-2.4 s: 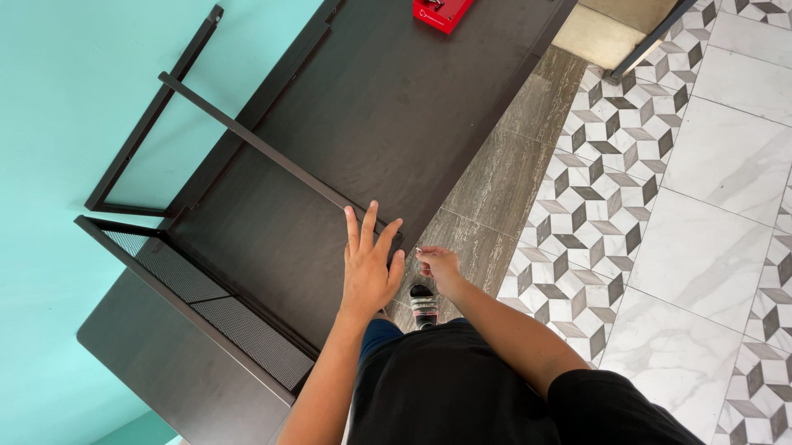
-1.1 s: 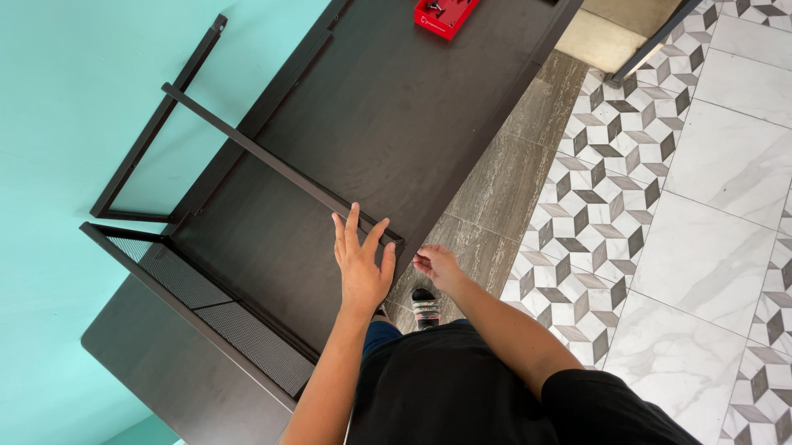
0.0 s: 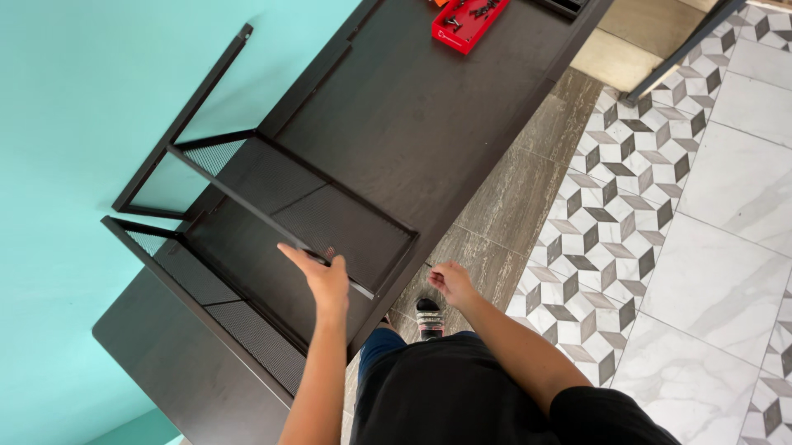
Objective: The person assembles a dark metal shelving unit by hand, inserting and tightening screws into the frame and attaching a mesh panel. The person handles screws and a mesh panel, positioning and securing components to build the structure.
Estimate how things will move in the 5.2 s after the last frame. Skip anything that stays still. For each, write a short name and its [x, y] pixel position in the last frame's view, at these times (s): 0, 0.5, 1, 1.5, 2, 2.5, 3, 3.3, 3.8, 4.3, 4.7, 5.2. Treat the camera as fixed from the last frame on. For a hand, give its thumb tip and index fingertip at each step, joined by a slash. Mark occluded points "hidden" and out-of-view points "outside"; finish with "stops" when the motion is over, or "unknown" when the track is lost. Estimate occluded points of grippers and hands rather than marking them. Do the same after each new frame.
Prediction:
black mesh shelf panel: [295, 209] [311, 219] [308, 220] [280, 234] stops
small black screw: [428, 265] [448, 284] [458, 273] [442, 278] [460, 235] [504, 146] [480, 57] [480, 26] hidden hidden hidden hidden
silver hex key: [436, 271] [458, 292] [468, 281] [458, 285] [480, 237] [521, 152] [573, 41] outside outside outside outside [493, 21]
left hand: [340, 255]/[285, 244] [324, 266]/[321, 267] [308, 254]/[308, 261] [390, 287]/[389, 260] [448, 242]/[447, 231] [491, 142]/[487, 139] [476, 62]/[471, 58] [476, 27]/[471, 25] [455, 9]/[444, 3] [529, 10]/[521, 1] outside [292, 176]/[278, 186]
right hand: [432, 264]/[438, 264] [452, 281]/[456, 283] [465, 277]/[470, 277] [455, 288]/[458, 283] [474, 245]/[478, 235] [523, 156]/[520, 143] [572, 44]/[568, 35] outside outside outside outside [494, 23]/[485, 16]

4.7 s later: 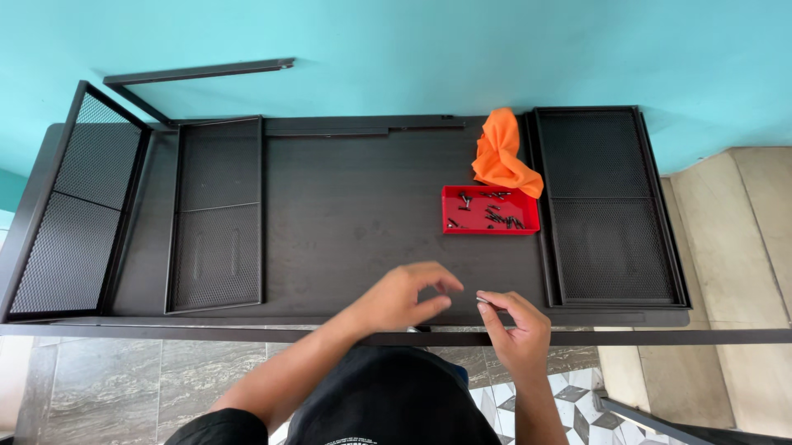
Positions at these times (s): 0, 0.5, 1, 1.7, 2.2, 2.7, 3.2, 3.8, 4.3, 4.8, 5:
black mesh shelf panel: [218, 209] [218, 209] [265, 209] [256, 199] [266, 104] [465, 108] [727, 107] [772, 167] [666, 209] [650, 207] [650, 212]
silver hex key: [483, 300] [418, 295] [387, 296] [397, 301] [444, 341] [627, 443] outside [769, 286] hidden hidden hidden
left hand: [444, 302]/[455, 285] [274, 187]/[264, 181] [231, 227]/[214, 219] [218, 207]/[220, 202] [209, 161]/[202, 161] [378, 146]/[371, 144] [563, 146]/[556, 146] [659, 171]/[654, 175] [587, 209]/[578, 202] [571, 223]/[555, 205] [566, 224]/[555, 208]
right hand: [480, 304]/[481, 292] [418, 297]/[418, 286] [387, 301]/[388, 289] [391, 305]/[395, 295] [442, 352]/[447, 342] [624, 443]/[629, 433] outside [768, 286]/[766, 281] [692, 275]/[697, 277] [674, 278]/[680, 280] [673, 280]/[681, 277]

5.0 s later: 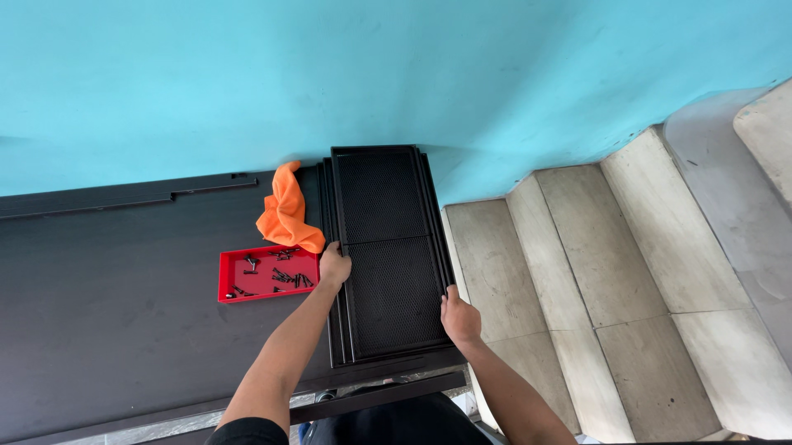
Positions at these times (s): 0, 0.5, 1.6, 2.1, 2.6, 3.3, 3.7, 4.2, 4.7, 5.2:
black mesh shelf panel: [387, 242] [380, 241] [376, 235] [344, 228] stops
silver hex key: hidden hidden hidden [453, 311] [438, 295] outside outside outside outside outside
left hand: [346, 255]/[338, 239] [338, 265]/[332, 248] [333, 258]/[328, 237] [332, 320]/[337, 290] [283, 395]/[278, 341] outside outside outside outside outside
right hand: [443, 297]/[450, 292] [445, 291]/[451, 285] [435, 291]/[438, 278] [442, 311]/[448, 301] [437, 300]/[429, 288] [185, 440]/[171, 442] outside outside outside outside

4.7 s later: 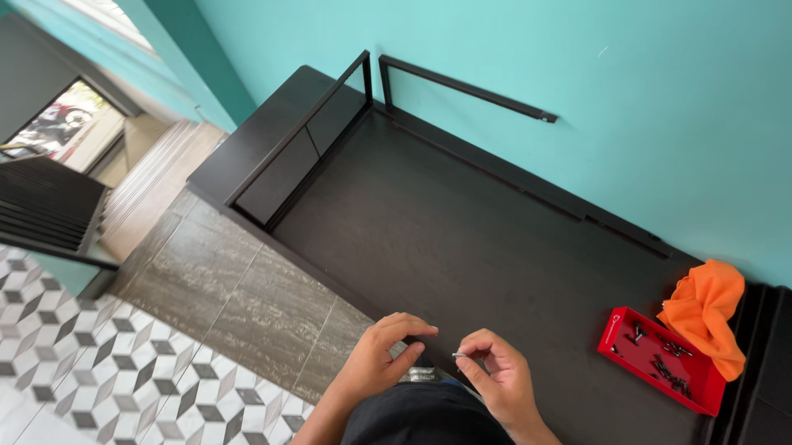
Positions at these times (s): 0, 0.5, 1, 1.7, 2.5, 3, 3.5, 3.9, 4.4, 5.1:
silver hex key: [458, 355] [384, 287] [339, 302] [236, 326] [256, 182] [257, 171] [258, 169] [260, 168] [264, 169] [257, 161]
left hand: [422, 348]/[432, 332] [287, 176]/[293, 153] [297, 178]/[296, 166] [308, 142]/[315, 119] [240, 147]/[262, 141] [249, 143]/[264, 142] [251, 141]/[265, 141] [247, 141]/[266, 141] [240, 150]/[267, 140] [243, 152]/[267, 142]
right hand: [459, 360]/[463, 358] [387, 289]/[391, 285] [337, 305]/[343, 302] [247, 320]/[253, 320] [264, 186]/[265, 187] [262, 176]/[259, 176] [265, 175]/[261, 176] [265, 173]/[263, 175] [268, 179]/[264, 178] [251, 171]/[249, 174]

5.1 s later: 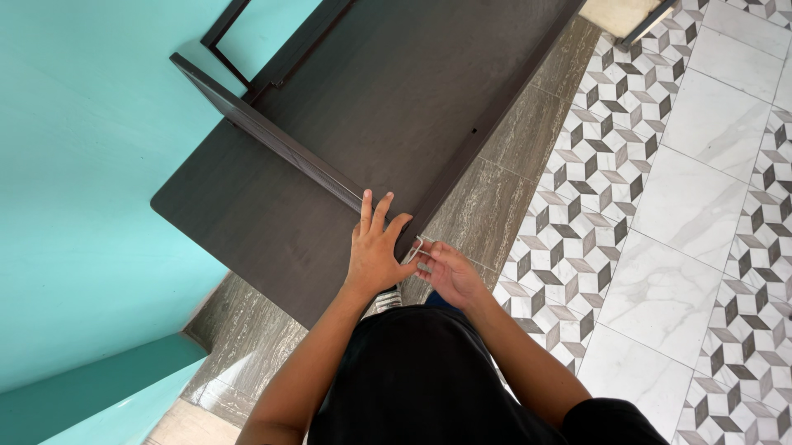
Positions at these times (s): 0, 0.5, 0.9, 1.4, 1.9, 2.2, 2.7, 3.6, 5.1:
left hand: [416, 258]/[408, 220] [420, 258]/[409, 218] [415, 260]/[413, 215] [416, 239]/[409, 220] [418, 237]/[407, 222] [417, 237]/[407, 222] [416, 236]/[409, 220] [397, 232]/[409, 217] [416, 240]/[409, 221]
right hand: [433, 250]/[436, 254] [423, 254]/[420, 247] [413, 255]/[414, 249] [411, 253]/[412, 244] [416, 241]/[420, 243] [421, 240]/[412, 251] [425, 230]/[427, 235] [428, 238]/[425, 235] [427, 237]/[425, 232]

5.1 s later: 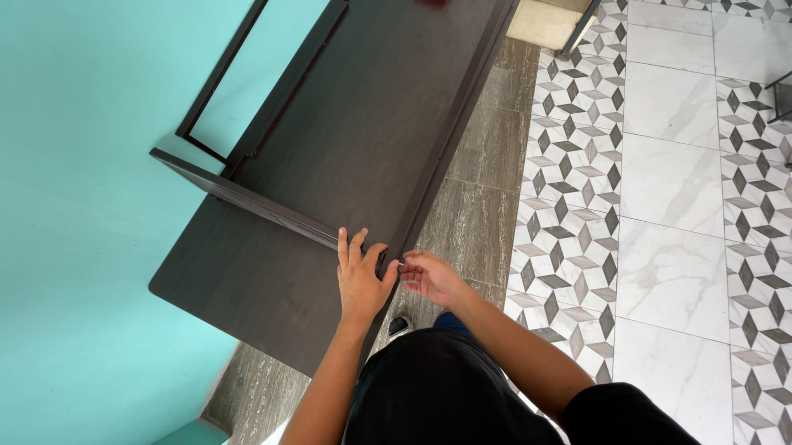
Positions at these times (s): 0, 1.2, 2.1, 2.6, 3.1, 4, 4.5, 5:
left hand: [395, 264]/[384, 249] [395, 262]/[385, 246] [381, 256]/[384, 245] [389, 259]/[387, 244] [398, 269]/[387, 250] [397, 265]/[388, 250] [389, 261]/[387, 249] [386, 259]/[386, 248]
right hand: [408, 261]/[406, 257] [407, 256]/[404, 250] [398, 274]/[391, 271] [393, 285]/[399, 281] [408, 274]/[405, 265] [411, 260]/[407, 267] [404, 265]/[407, 255] [400, 285]/[393, 277]

